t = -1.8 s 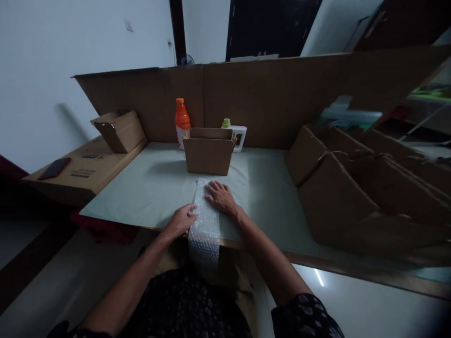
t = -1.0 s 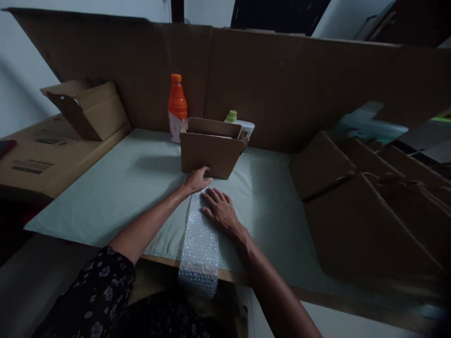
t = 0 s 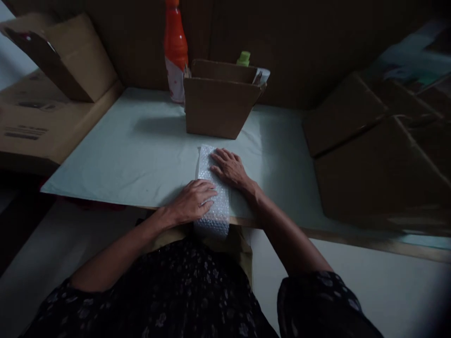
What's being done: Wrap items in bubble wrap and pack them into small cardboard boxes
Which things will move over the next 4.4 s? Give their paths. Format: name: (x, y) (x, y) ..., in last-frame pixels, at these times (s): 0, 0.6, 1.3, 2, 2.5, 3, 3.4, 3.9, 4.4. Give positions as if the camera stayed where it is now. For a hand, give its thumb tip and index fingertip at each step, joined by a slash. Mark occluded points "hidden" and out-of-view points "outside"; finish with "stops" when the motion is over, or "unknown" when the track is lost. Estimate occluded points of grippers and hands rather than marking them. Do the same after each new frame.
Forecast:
bubble wrap strip: (214, 194) (210, 199) (210, 182) (214, 174) (213, 182) (209, 185) (207, 184) (201, 200) (212, 198)
left hand: (209, 200)/(217, 196) (205, 199)/(213, 196) (199, 195)/(204, 175) (203, 196)/(209, 186) (202, 201)/(209, 191) (200, 199)/(202, 187) (197, 189)/(195, 178) (198, 203)/(188, 182) (204, 194)/(196, 177)
right hand: (212, 165)/(211, 155) (212, 267)/(204, 253) (227, 209)/(226, 187) (226, 201)/(220, 192) (224, 203)/(217, 197) (218, 202)/(214, 194) (214, 201)/(212, 189) (209, 206)/(206, 205) (220, 199)/(217, 198)

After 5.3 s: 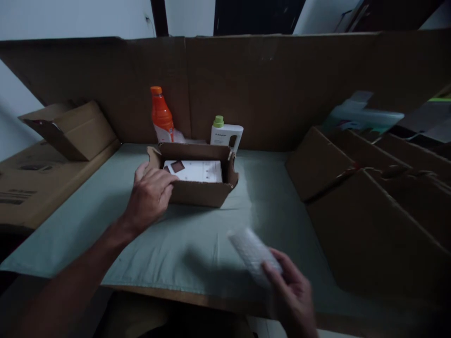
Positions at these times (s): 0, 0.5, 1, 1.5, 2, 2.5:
bubble wrap strip: (254, 255) (251, 220) (220, 197) (223, 194) (220, 200) hidden
small cardboard box with white carton: (195, 177) (177, 209) stops
left hand: (170, 184)/(179, 182) (144, 234)/(159, 226) (146, 223)/(161, 215) (151, 218)/(162, 211) stops
right hand: (264, 259)/(259, 253) (258, 222)/(259, 206) (217, 181)/(216, 188) (217, 191)/(217, 189) (220, 193)/(225, 204) unknown

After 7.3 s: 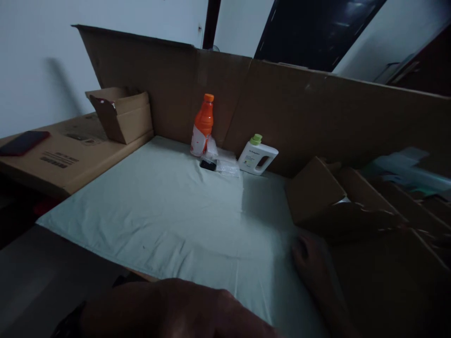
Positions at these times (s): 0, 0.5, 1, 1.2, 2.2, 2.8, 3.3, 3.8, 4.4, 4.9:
small cardboard box with snack packets: (123, 115) (123, 115) (123, 115) (123, 115) (133, 127) (185, 193) (200, 204) (216, 203) (217, 203) (199, 193)
bubble wrap strip: (227, 164) (227, 164) (227, 164) (227, 164) (227, 164) (227, 164) (227, 164) (227, 164) (254, 167) (282, 220)
right hand: (296, 247)/(297, 238) (294, 242)/(294, 237) (238, 213)/(236, 205) (191, 200)/(188, 191) (187, 199)/(184, 188) (215, 206)/(210, 200) (237, 212)/(226, 212) (239, 173)/(235, 173) (268, 179)/(275, 172) (273, 247)/(275, 229)

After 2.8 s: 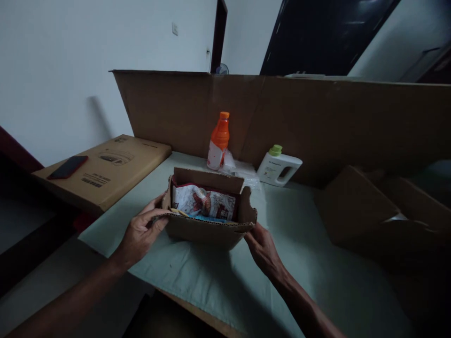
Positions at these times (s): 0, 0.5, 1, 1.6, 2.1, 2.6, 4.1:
small cardboard box with snack packets: (208, 211) (224, 221) (238, 217) (239, 216) (222, 209) (223, 207) (251, 185)
bubble wrap strip: (247, 176) (247, 176) (247, 176) (274, 181) (316, 242) (315, 249) (332, 273)
left hand: (168, 218)/(173, 217) (191, 234)/(189, 215) (207, 231)/(204, 222) (204, 232)/(204, 226) (202, 229)/(196, 216) (203, 229)/(197, 216) (217, 202)/(215, 196)
right hand: (240, 225)/(233, 219) (264, 233)/(251, 231) (260, 189)/(255, 188) (293, 193)/(300, 186) (310, 274)/(309, 252) (282, 229)/(278, 232) (266, 221)/(265, 210)

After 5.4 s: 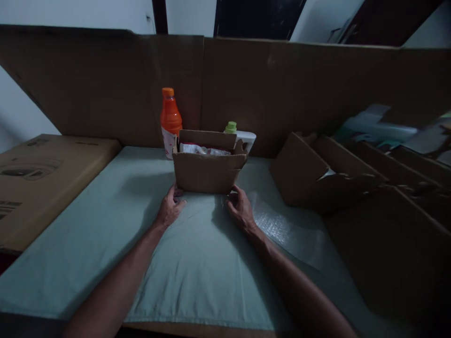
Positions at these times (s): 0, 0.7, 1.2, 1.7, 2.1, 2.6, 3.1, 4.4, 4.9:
bubble wrap strip: (288, 232) (279, 230) (207, 258) (195, 272) (200, 291) (201, 259) (201, 251) (199, 258) (193, 263)
left hand: (184, 201)/(179, 183) (194, 288)/(199, 259) (145, 284)/(147, 256) (161, 311)/(169, 286) outside (181, 297)/(185, 268) (181, 319)/(195, 291) (183, 286)/(188, 269) (180, 290)/(188, 274)
right hand: (227, 202)/(229, 186) (243, 229)/(242, 211) (197, 287)/(187, 281) (221, 246)/(218, 229) (214, 243)/(206, 229) (217, 288)/(212, 257) (214, 272)/(208, 251) (214, 304)/(207, 286) (211, 296)/(204, 274)

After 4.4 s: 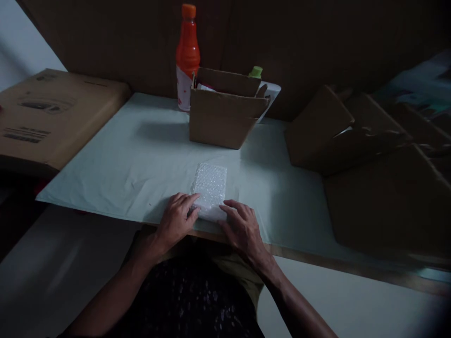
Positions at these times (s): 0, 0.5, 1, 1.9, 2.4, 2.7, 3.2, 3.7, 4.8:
small cardboard box with snack packets: (225, 110) (225, 110) (225, 110) (225, 110) (230, 111) (226, 132) (222, 168) (220, 164) (219, 164)
bubble wrap strip: (210, 192) (205, 194) (204, 205) (220, 203) (235, 199) (269, 206) (271, 149) (206, 158) (210, 165)
left hand: (196, 206)/(201, 197) (195, 208)/(201, 200) (195, 208)/(198, 196) (208, 206)/(210, 187) (216, 106)/(222, 100) (204, 140)/(213, 140) (183, 193)/(199, 190) (184, 190)/(200, 187) (171, 182)/(154, 157)
right hand: (220, 219)/(216, 208) (218, 214)/(214, 200) (213, 211)/(208, 201) (229, 208)/(232, 186) (245, 203)/(247, 188) (282, 207)/(280, 192) (285, 159)/(295, 143) (221, 163)/(212, 156) (296, 179)/(293, 172)

